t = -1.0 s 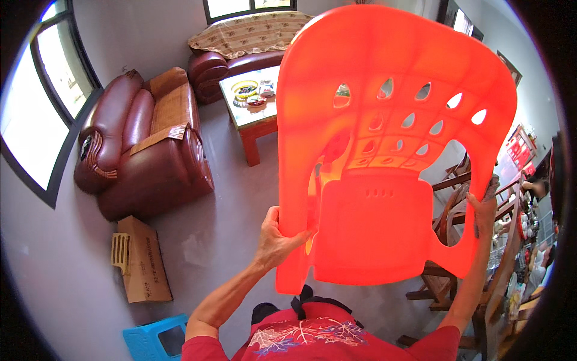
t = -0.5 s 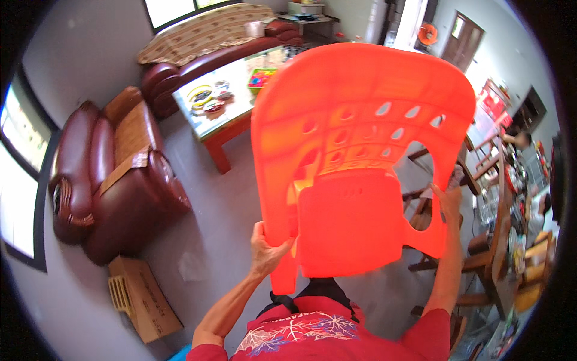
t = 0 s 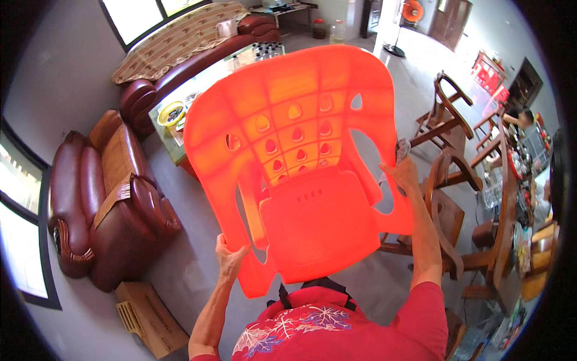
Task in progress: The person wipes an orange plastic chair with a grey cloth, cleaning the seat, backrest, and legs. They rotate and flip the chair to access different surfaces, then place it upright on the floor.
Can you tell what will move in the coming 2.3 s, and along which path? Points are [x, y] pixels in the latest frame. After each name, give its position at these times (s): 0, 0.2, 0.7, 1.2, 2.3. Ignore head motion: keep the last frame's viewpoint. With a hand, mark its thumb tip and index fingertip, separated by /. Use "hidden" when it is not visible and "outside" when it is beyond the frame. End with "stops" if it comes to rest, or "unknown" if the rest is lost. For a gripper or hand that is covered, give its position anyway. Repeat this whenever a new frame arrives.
grey cloth: [402, 149] [393, 143] [387, 147] [391, 159] [254, 188]
left hand: [250, 242]/[236, 233] [253, 229]/[239, 221] [257, 211]/[245, 207] [244, 213]/[237, 214] [250, 293]/[256, 293]
right hand: [383, 166]/[397, 154] [375, 155]/[385, 145] [388, 151]/[395, 150] [386, 165]/[391, 165] [252, 195]/[247, 173]

